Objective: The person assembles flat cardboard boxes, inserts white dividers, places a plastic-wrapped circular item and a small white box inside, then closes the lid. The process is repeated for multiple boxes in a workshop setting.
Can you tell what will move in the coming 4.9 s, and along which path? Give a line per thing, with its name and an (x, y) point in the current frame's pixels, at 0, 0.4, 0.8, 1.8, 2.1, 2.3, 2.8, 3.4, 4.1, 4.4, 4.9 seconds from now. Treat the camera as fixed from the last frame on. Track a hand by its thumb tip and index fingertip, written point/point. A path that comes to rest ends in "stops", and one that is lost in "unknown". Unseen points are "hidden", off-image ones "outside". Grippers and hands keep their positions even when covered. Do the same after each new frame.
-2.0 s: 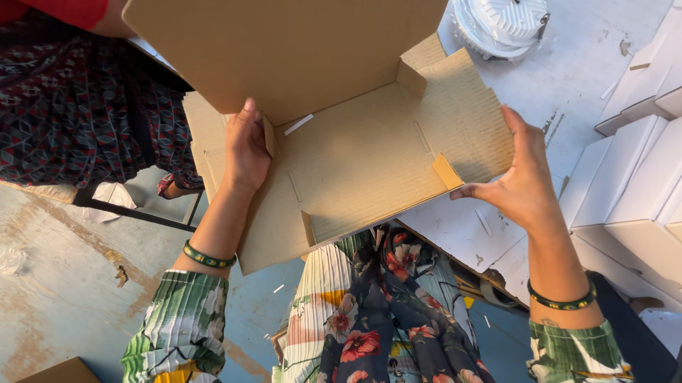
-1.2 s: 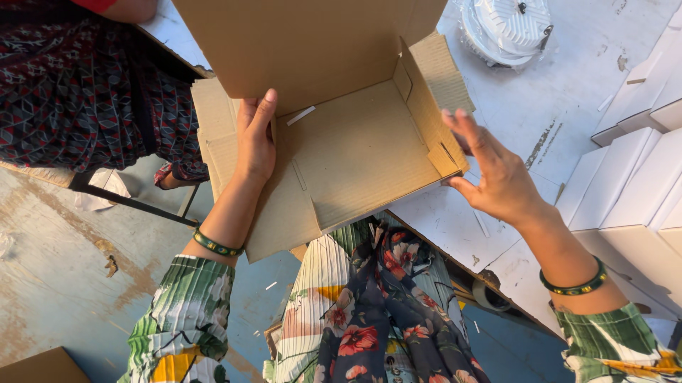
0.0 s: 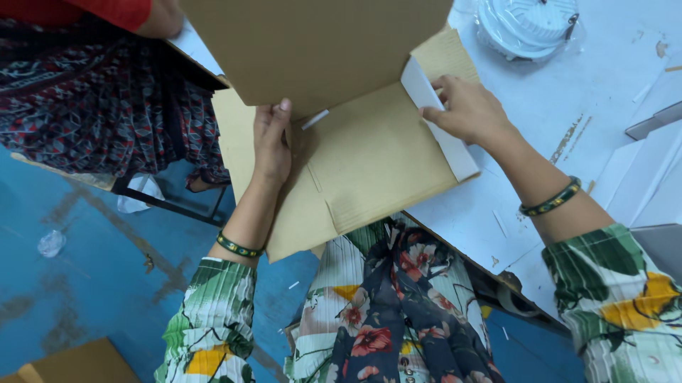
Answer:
cardboard box with white exterior: (352, 128) (352, 113) (400, 86) (367, 89) (368, 95) (363, 98) (368, 91) (373, 80) (344, 124) (342, 114) (341, 116)
plastic-wrapped round light: (529, 21) (529, 21) (529, 21) (529, 21) (529, 21) (529, 21) (529, 21) (529, 21) (529, 21) (526, 4) (516, 57)
left hand: (285, 104)/(283, 82) (286, 96)/(279, 71) (322, 39)/(289, 15) (284, 65)/(281, 53) (322, 86)/(310, 41) (310, 75)/(284, 62) (292, 77)/(289, 66) (305, 107)/(289, 73) (293, 110)/(285, 100) stops
right hand: (422, 113)/(434, 96) (421, 110)/(428, 82) (468, 97)/(473, 62) (412, 111)/(424, 84) (411, 109)/(421, 82) (415, 108)/(425, 81) (418, 107)/(424, 78) (422, 102)/(428, 76) (522, 28)/(533, 17) (484, 0)/outside (502, 34)/(539, 21)

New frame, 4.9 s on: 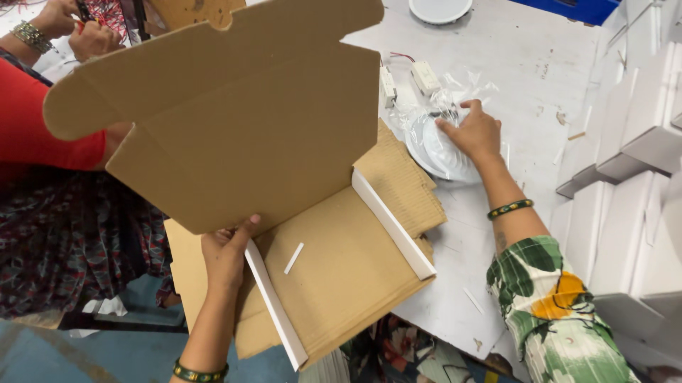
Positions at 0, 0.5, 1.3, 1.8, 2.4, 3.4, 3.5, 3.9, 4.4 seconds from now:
cardboard box with white exterior: (304, 213) (303, 212) (300, 219) (309, 218) (290, 217) (272, 266) stops
plastic-wrapped round light: (450, 144) (479, 172) (495, 170) (454, 121) (326, 254) (334, 263) (337, 260) (336, 248) (332, 255)
small white driver box: (425, 78) (439, 96) (489, 114) (431, 141) (345, 181) (373, 160) (374, 164) (357, 217) (364, 230)
left hand: (254, 219)/(246, 212) (256, 216)/(249, 206) (259, 210)/(254, 204) (251, 188)/(247, 223) (230, 194)/(242, 217) (336, 245)/(325, 208) (367, 225)/(350, 184) (369, 212)/(345, 177) (360, 206)/(352, 167)
right hand: (434, 124)/(462, 109) (455, 129)/(492, 120) (521, 94)/(530, 101) (503, 46)/(511, 59) (350, 188)/(356, 182) (390, 163)/(378, 131) (392, 166)/(384, 136) (394, 203)/(381, 182) (400, 242)/(389, 222)

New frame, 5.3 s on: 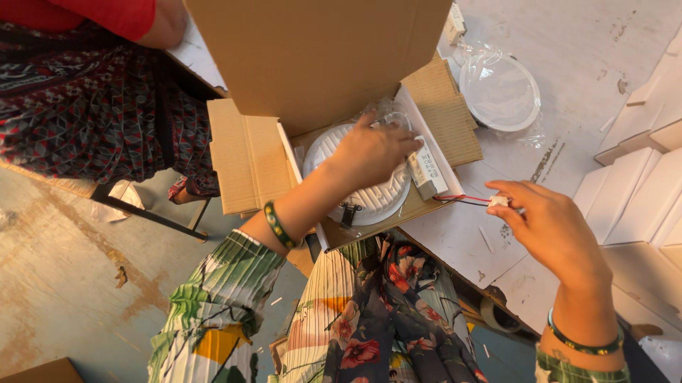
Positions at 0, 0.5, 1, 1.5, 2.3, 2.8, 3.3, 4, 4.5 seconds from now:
cardboard box with white exterior: (341, 117) (341, 117) (341, 117) (341, 117) (369, 90) (384, 113) (383, 163) (389, 161) (386, 169)
left hand: (402, 157)/(418, 143) (356, 177)/(359, 144) (383, 261)/(383, 217) (260, 139)/(218, 102) (282, 63)/(282, 20) (251, 84)/(296, 75) (310, 178)/(315, 168) (421, 266)/(407, 224) (405, 231)/(395, 213)
right hand: (491, 210)/(491, 184) (371, 216)/(373, 207) (401, 234)/(396, 216) (495, 80)/(487, 67) (515, 27)/(449, 2) (531, 58)/(460, 56) (479, 171)/(453, 166) (460, 215)/(471, 183) (446, 228)/(455, 196)

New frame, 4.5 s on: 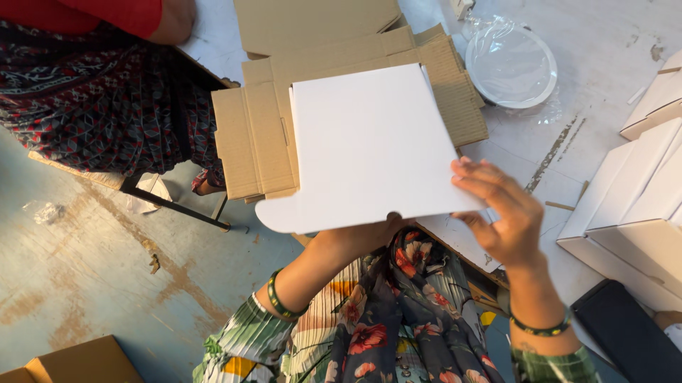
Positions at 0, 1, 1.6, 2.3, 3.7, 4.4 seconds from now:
left hand: (409, 215)/(399, 197) (331, 247)/(322, 217) (324, 241)/(318, 225) (323, 252)/(304, 234) (304, 242)/(297, 229) (287, 239)/(287, 224)
right hand: (447, 211)/(457, 177) (438, 223)/(442, 193) (466, 204)/(458, 180) (463, 205)/(459, 201) (453, 207)/(447, 189) (452, 204)/(441, 191)

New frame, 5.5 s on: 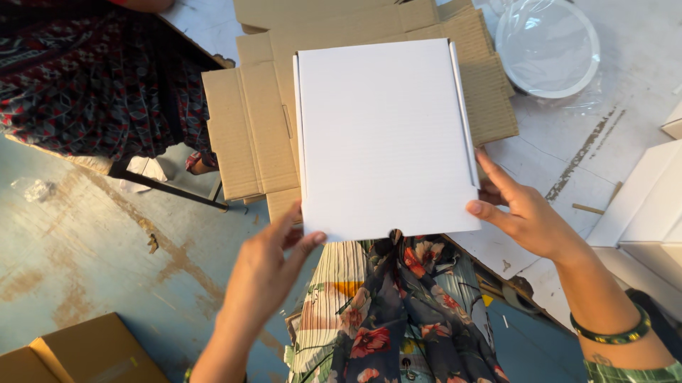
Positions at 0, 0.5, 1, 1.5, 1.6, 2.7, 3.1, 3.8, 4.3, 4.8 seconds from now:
cardboard box with white exterior: (386, 140) (398, 135) (396, 132) (399, 137) (399, 137) (422, 144) (398, 106) (425, 79) (419, 76) (399, 94)
left hand: (324, 239)/(303, 205) (352, 259)/(308, 205) (335, 231)/(314, 206) (340, 244)/(328, 219) (340, 247)/(325, 220) (296, 215)/(289, 151) (254, 134)/(254, 90) (253, 91)/(277, 49) (261, 98)/(276, 56) (241, 119)/(265, 80)
right hand: (473, 204)/(480, 152) (499, 185)/(487, 172) (497, 181)/(487, 159) (501, 181)/(493, 161) (503, 182)/(494, 162) (591, 129)/(533, 127) (550, 79)/(538, 55) (555, 54)/outside (580, 47)/outside (598, 49)/(547, 29)

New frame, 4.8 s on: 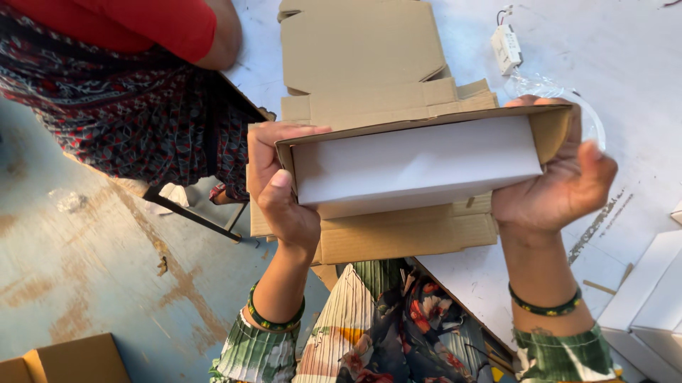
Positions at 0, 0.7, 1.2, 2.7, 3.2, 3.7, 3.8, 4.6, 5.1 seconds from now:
cardboard box with white exterior: (416, 162) (404, 153) (403, 155) (340, 199) hidden hidden hidden hidden hidden
flat brown cardboard box blank: (368, 96) (368, 96) (368, 96) (368, 96) (368, 96) (368, 96) (368, 96) (360, 155) (370, 157)
left hand: (282, 172)/(304, 140) (275, 184)/(293, 169) (321, 194)/(310, 160) (336, 221)/(324, 144) (361, 257)/(368, 197) (322, 242)/(314, 212) (300, 245)/(286, 221) (296, 259)/(266, 238) (315, 259)/(314, 240)
right hand: (592, 143)/(547, 121) (573, 159)/(519, 167) (543, 146)/(498, 158) (381, 214)/(373, 154) unknown

